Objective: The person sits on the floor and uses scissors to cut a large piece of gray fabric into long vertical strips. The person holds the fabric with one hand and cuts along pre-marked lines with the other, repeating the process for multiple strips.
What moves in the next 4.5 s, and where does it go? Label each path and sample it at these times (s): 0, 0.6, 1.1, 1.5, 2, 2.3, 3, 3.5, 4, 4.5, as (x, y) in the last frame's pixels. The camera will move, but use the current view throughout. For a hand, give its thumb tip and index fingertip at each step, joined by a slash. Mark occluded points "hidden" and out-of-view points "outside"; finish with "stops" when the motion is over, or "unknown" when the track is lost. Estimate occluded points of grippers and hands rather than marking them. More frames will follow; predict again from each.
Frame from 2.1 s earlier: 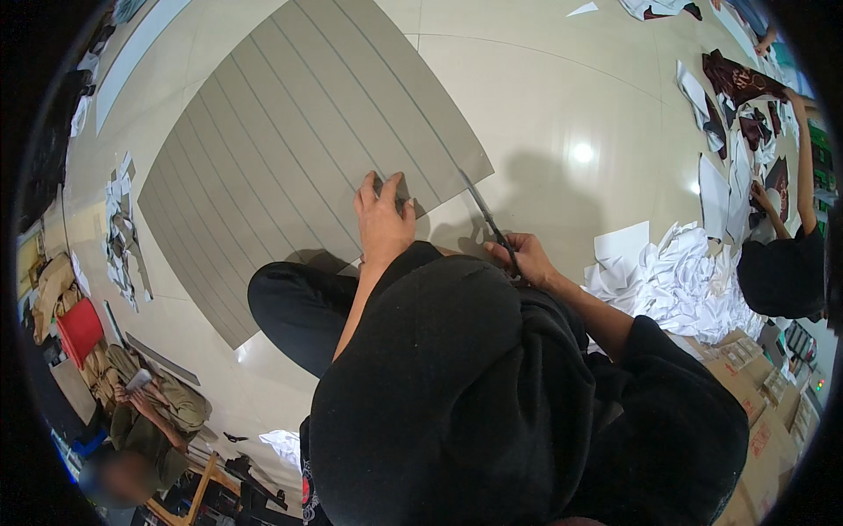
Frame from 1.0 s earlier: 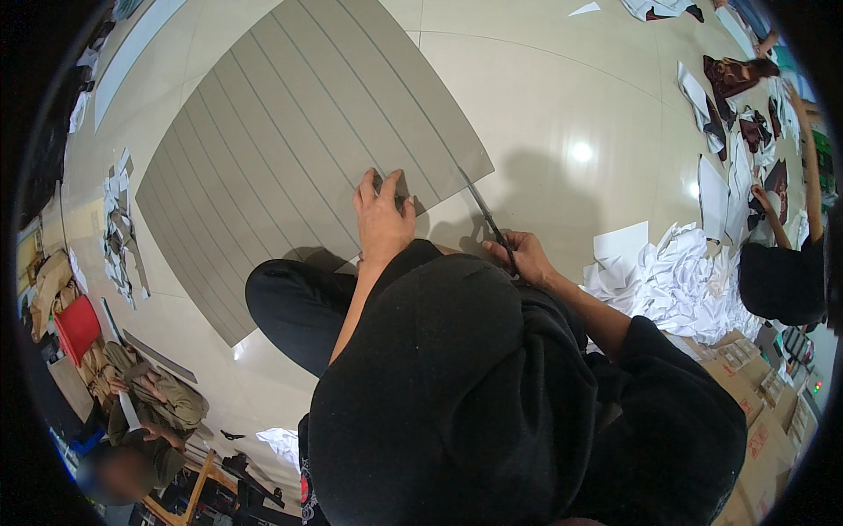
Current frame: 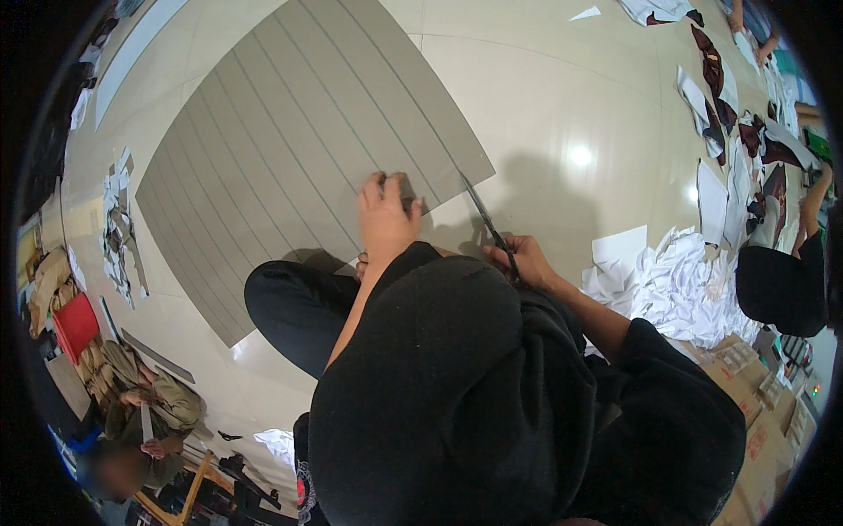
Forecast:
black scissors: (489, 221) (483, 208) (484, 206) (485, 205) (486, 205) (486, 205) (484, 205) (478, 189) stops
left hand: (417, 203)/(404, 177) (449, 198)/(450, 188) stops
right hand: (488, 250)/(497, 262) (482, 236)/(490, 247) (483, 232)/(492, 245) (484, 231)/(494, 245) (484, 232)/(498, 247) (486, 234)/(498, 247) (483, 233)/(498, 248) (476, 217)/(485, 227) stops

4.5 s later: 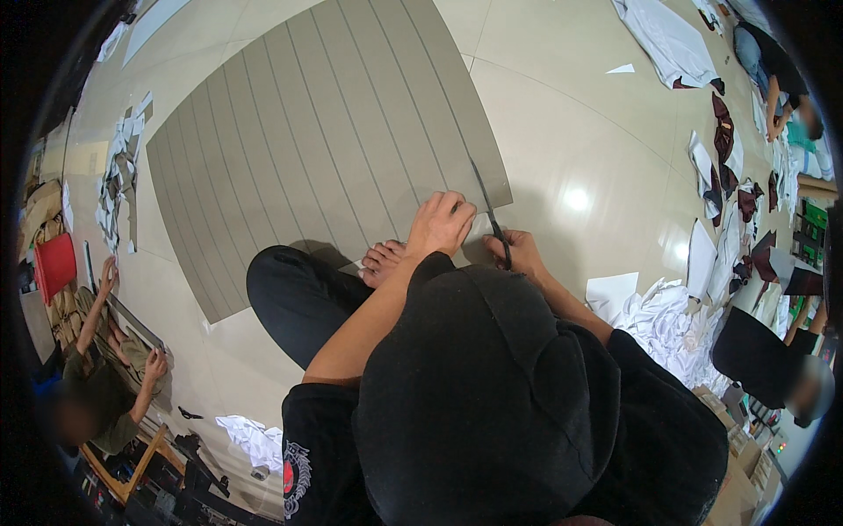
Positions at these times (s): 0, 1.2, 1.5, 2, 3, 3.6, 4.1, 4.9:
black scissors: (491, 214) (488, 198) (487, 199) (487, 199) (484, 187) (480, 179) stops
right hand: (485, 239)/(492, 251) (483, 222)/(491, 233) (482, 222)/(489, 232) (483, 223)/(490, 233) (483, 213)/(489, 225) (475, 200)/(484, 215) stops

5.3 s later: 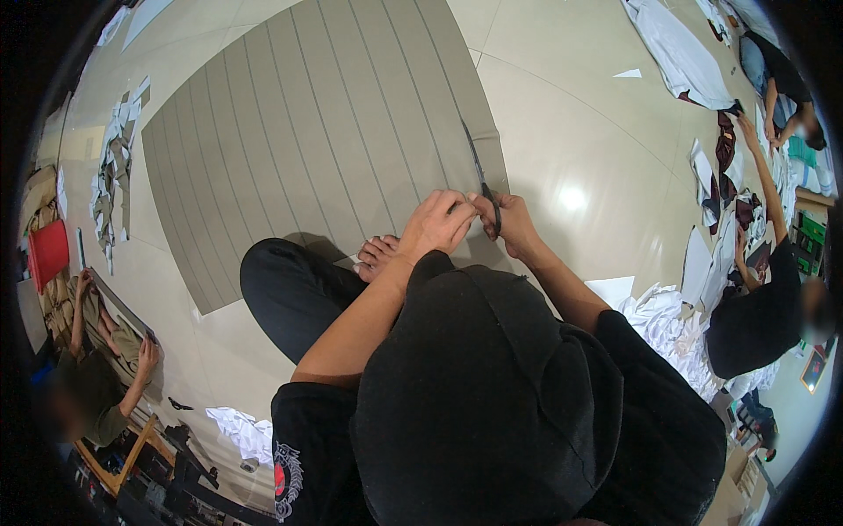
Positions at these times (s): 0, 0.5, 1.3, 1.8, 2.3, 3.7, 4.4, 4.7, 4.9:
black scissors: (482, 179) (478, 162) (477, 161) (477, 162) (477, 162) (472, 149) (472, 150) (469, 140) (467, 136)
right hand: (473, 194)/(483, 214) (470, 179)/(479, 197) (468, 179)/(478, 195) (467, 179)/(475, 195) (466, 181)/(476, 197) (462, 167)/(468, 182) (462, 168)/(470, 183) (461, 159)/(473, 176) (459, 154)/(474, 172)

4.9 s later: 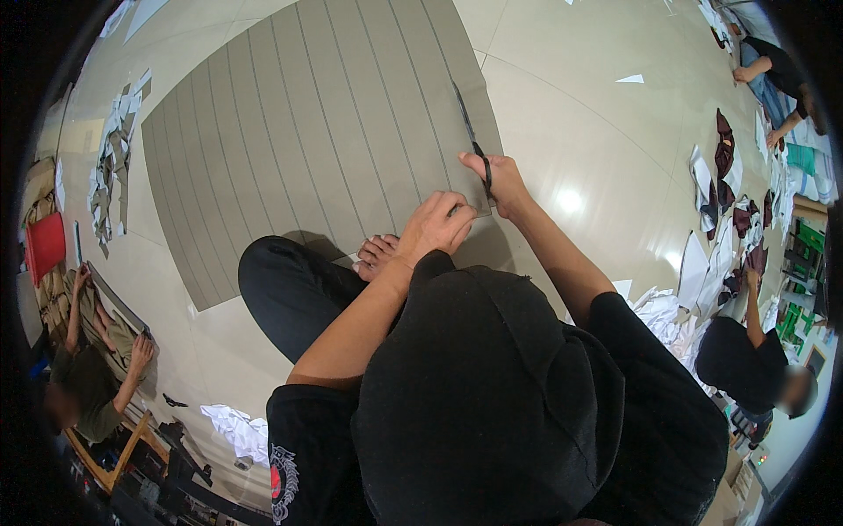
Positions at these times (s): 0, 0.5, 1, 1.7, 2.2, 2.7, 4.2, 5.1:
black scissors: (473, 137) (473, 136) (472, 136) (469, 124) (467, 120) (467, 120) (460, 106) (456, 98)
right hand: (464, 155)/(478, 173) (463, 154)/(472, 170) (462, 155)/(479, 171) (462, 144)/(477, 163) (459, 138)/(473, 156) (457, 140)/(469, 156) (452, 126)/(469, 142) (449, 117)/(464, 133)

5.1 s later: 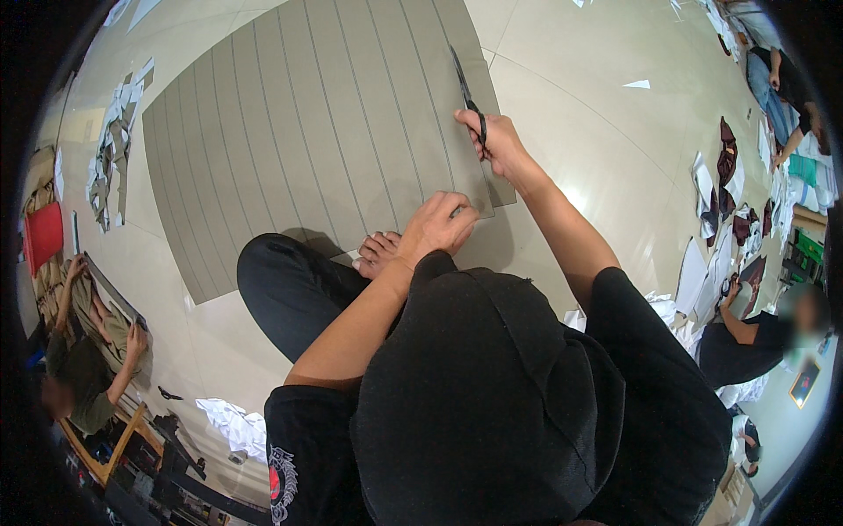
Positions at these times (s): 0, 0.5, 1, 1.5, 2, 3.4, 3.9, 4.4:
black scissors: (466, 96) (464, 93) (464, 94) (459, 84) (454, 80) (438, 69) (435, 70) (430, 58)
large gray lined fabric sheet: (325, 137) (323, 136) (322, 136) (320, 136) (316, 137) hidden (298, 140) (296, 141)
right hand: (459, 115)/(474, 132) (455, 113)/(472, 128) (453, 114)/(470, 127) (450, 104)/(465, 119) (445, 100)/(459, 114) (428, 91)/(441, 101) (425, 92)/(439, 102) (420, 78)/(433, 90)

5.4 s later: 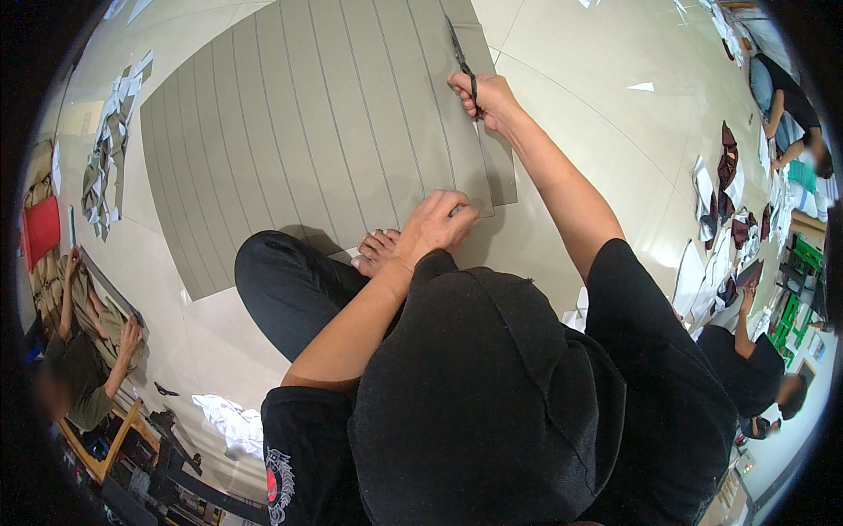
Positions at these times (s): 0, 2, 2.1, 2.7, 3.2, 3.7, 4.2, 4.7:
black scissors: (461, 60) (455, 39) (453, 38) (453, 38) (452, 27) stops
right hand: (450, 81)/(462, 89) (443, 58)/(457, 69) (442, 56)/(456, 67) (442, 57)/(454, 66) (441, 45)/(453, 56) stops

